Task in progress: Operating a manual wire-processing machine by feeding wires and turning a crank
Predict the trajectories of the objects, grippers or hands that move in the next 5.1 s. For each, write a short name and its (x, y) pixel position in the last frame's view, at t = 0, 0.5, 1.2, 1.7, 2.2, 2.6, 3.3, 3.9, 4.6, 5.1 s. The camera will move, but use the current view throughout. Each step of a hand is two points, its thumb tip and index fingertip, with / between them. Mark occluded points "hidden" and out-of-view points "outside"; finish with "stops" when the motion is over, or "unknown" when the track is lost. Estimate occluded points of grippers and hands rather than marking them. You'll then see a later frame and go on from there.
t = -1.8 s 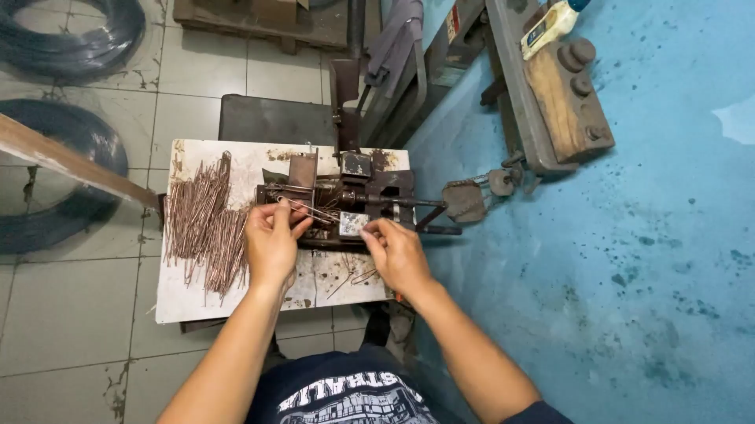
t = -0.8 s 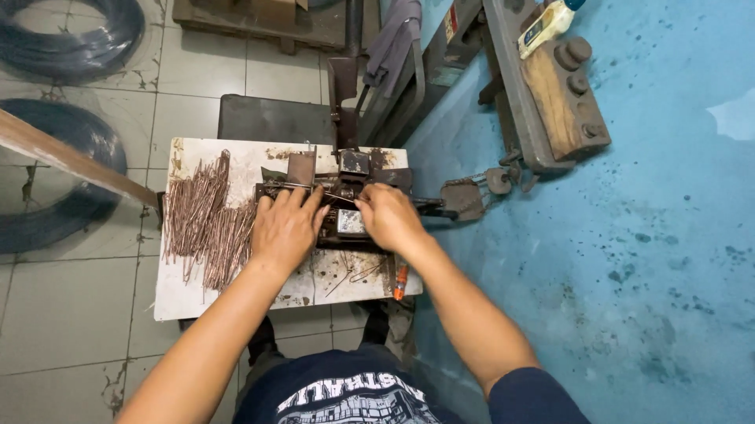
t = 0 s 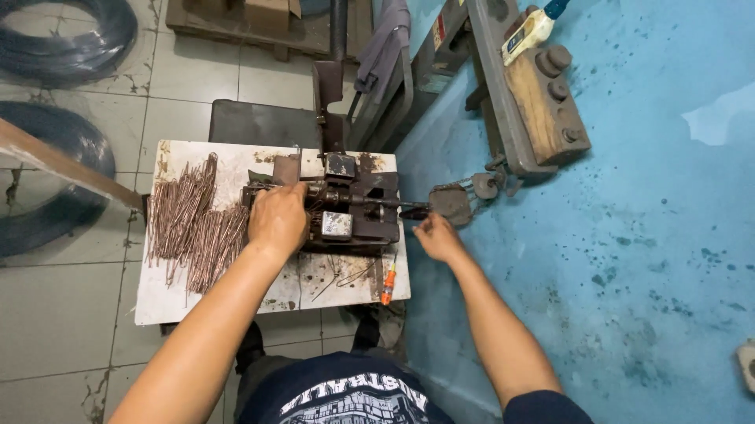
metal crank handle: (418, 216) (419, 177) (427, 247) (446, 283) (496, 190) (418, 186) (448, 134) (482, 203) (469, 254) (421, 221)
hinged press lever with black handle: (337, 29) (337, 29) (337, 29) (353, 22) (351, 276) (348, 287) stops
left hand: (296, 201)/(304, 195) (299, 220)/(302, 187) (309, 179)/(300, 156) (374, 27)/outside (380, 276)/(355, 275) (373, 280)/(361, 284) (375, 281)/(360, 289) (371, 279)/(357, 289) (371, 279)/(356, 288) (378, 281)/(363, 285)
right hand: (418, 229)/(423, 226) (402, 217)/(403, 177) (390, 267)/(399, 236) (421, 286)/(406, 265) (470, 198)/(483, 185) (413, 187)/(407, 172) (437, 143)/(438, 128) (474, 226)/(467, 215) (455, 274)/(451, 260) (403, 234)/(411, 233)

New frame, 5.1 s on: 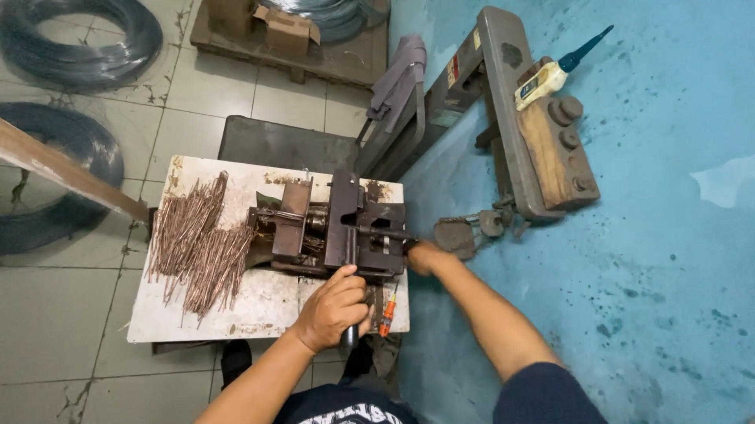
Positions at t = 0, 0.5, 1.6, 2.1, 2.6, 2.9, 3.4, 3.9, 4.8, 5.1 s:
metal crank handle: (422, 251) (487, 201) (453, 321) (487, 324) (462, 321) (451, 312) (450, 318) (457, 322) (448, 319) (427, 274)
hinged press lever with black handle: (350, 317) (351, 317) (362, 298) (365, 104) (357, 55) stops
left hand: (377, 313)/(361, 315) (372, 309)/(357, 318) (395, 288)/(370, 299) (400, 95)/(376, 97) (360, 110)/(349, 65) (335, 186)/(341, 165) (312, 210)/(309, 210) (320, 212)/(319, 215) (311, 219)/(320, 217) (241, 212)/(242, 200)
right hand: (403, 262)/(411, 261) (471, 213)/(469, 196) (410, 307)/(438, 332) (437, 305)/(464, 324) (420, 310)/(432, 313) (413, 302)/(424, 302) (414, 306)/(425, 304) (419, 313)/(433, 314) (411, 311)/(427, 310) (402, 294)/(413, 268)

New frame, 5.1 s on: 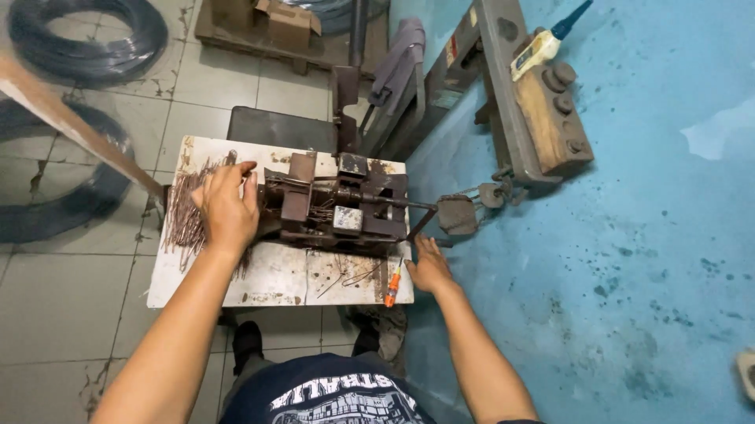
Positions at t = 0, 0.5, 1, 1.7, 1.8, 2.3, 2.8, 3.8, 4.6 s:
metal crank handle: (431, 241) (426, 223) stops
bent copper wire: hidden hidden hidden hidden hidden hidden (237, 205) (329, 185) (327, 193)
left hand: (254, 179)/(254, 168) (254, 219)/(250, 209) (249, 203)/(247, 204) (263, 194)/(258, 191) (258, 193)/(255, 190) (250, 174)/(248, 174) (216, 177)/(221, 164) (265, 188)/(277, 186) (319, 195)/(316, 189)
right hand: (407, 262)/(417, 239) (364, 276)/(372, 273) (364, 283)/(369, 284) (363, 293)/(368, 296) (361, 295)/(366, 299) (362, 302)/(367, 306) (287, 268)/(286, 253) (374, 204)/(372, 200) (335, 212)/(335, 213)

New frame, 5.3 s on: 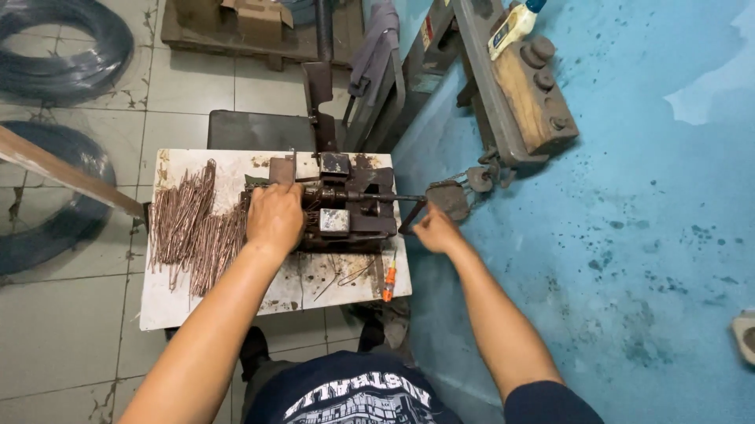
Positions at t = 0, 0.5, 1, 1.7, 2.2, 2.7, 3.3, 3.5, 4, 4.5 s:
metal crank handle: (422, 228) (417, 170) (419, 240) (475, 293) (488, 160) (416, 208) (440, 119) (412, 188) (456, 154) (415, 252)
hinged press lever with black handle: (324, 29) (324, 29) (324, 29) (329, 18) (351, 250) (351, 282) stops
left hand: (297, 203)/(300, 198) (293, 208)/(302, 186) (298, 222)/(301, 179) (358, 23)/outside (383, 234)/(356, 244) (379, 303)/(361, 285) (371, 299)/(361, 287) (369, 303)/(362, 288) (368, 297)/(363, 285) (368, 296)/(362, 284)
right hand: (414, 228)/(427, 207) (401, 213)/(402, 173) (394, 250)/(398, 234) (419, 288)/(413, 264) (460, 177)/(467, 166) (398, 222)/(394, 213) (432, 134)/(440, 120) (404, 197)/(410, 201) (458, 183)/(460, 166) (409, 279)/(408, 257)

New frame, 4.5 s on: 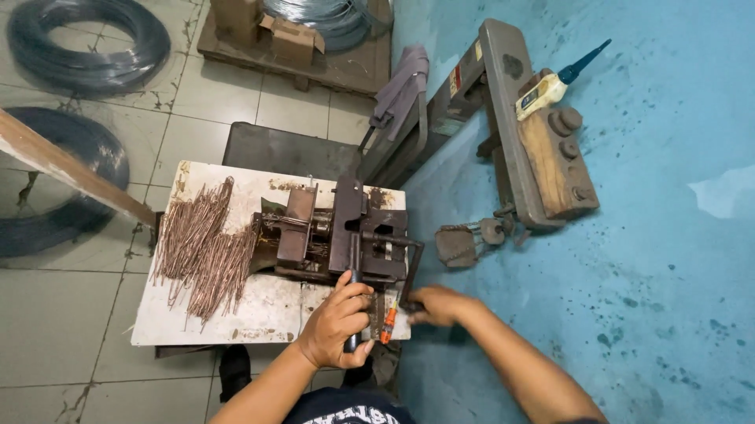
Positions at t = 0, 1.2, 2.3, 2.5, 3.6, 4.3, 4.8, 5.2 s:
metal crank handle: (423, 306) (491, 228) (571, 409) (584, 400) (438, 307) (428, 272) stops
hinged press lever with black handle: (353, 319) (353, 323) (374, 138) (372, 93) (364, 67) stops
left hand: (369, 344)/(363, 329) (371, 346)/(362, 331) (412, 127)/(386, 136) (394, 96)/(377, 92) (314, 235)/(316, 229) (226, 263)/(224, 252) (226, 232)/(231, 232) (245, 215)/(243, 217)
right hand: (408, 322)/(410, 298) (467, 233)/(471, 220) (428, 318)/(466, 339) (448, 317)/(482, 333) (406, 290)/(417, 284) (355, 308)/(361, 299) (342, 328)/(343, 321) (348, 330)/(350, 320)

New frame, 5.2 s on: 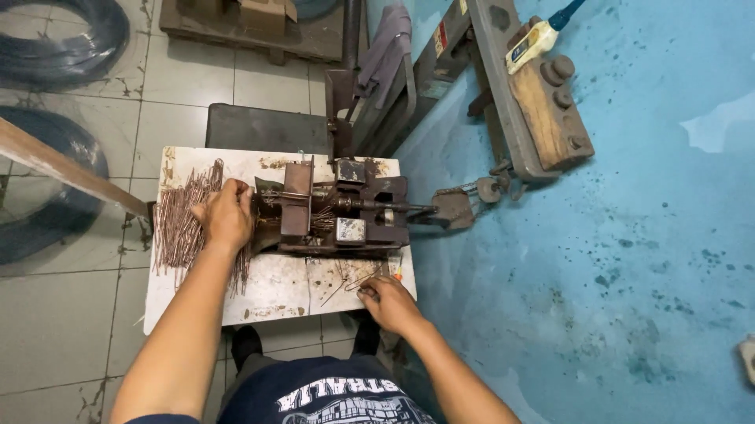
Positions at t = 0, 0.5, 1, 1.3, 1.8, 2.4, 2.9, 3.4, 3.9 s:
metal crank handle: (432, 220) (432, 220) (432, 220) (432, 220) (432, 220) (442, 246) (430, 215) (435, 241) (440, 269)
bent copper wire: hidden (291, 237) (339, 202) (338, 199) (334, 200) hidden hidden hidden hidden
left hand: (243, 196)/(241, 198) (248, 202)/(252, 200) (285, 210)/(288, 201) (316, 222)/(314, 198) (324, 209)/(320, 201) (314, 213)/(315, 201) (308, 214)/(317, 189) (310, 226)/(318, 187) (356, 95)/(321, 55)
right hand: (361, 298)/(361, 289) (328, 269)/(324, 258) (388, 208)/(385, 204) (374, 199)/(371, 197) (345, 230)/(345, 230) (436, 238)/(443, 218) (413, 227)/(412, 200) (413, 249)/(413, 238) (403, 282)/(411, 246)

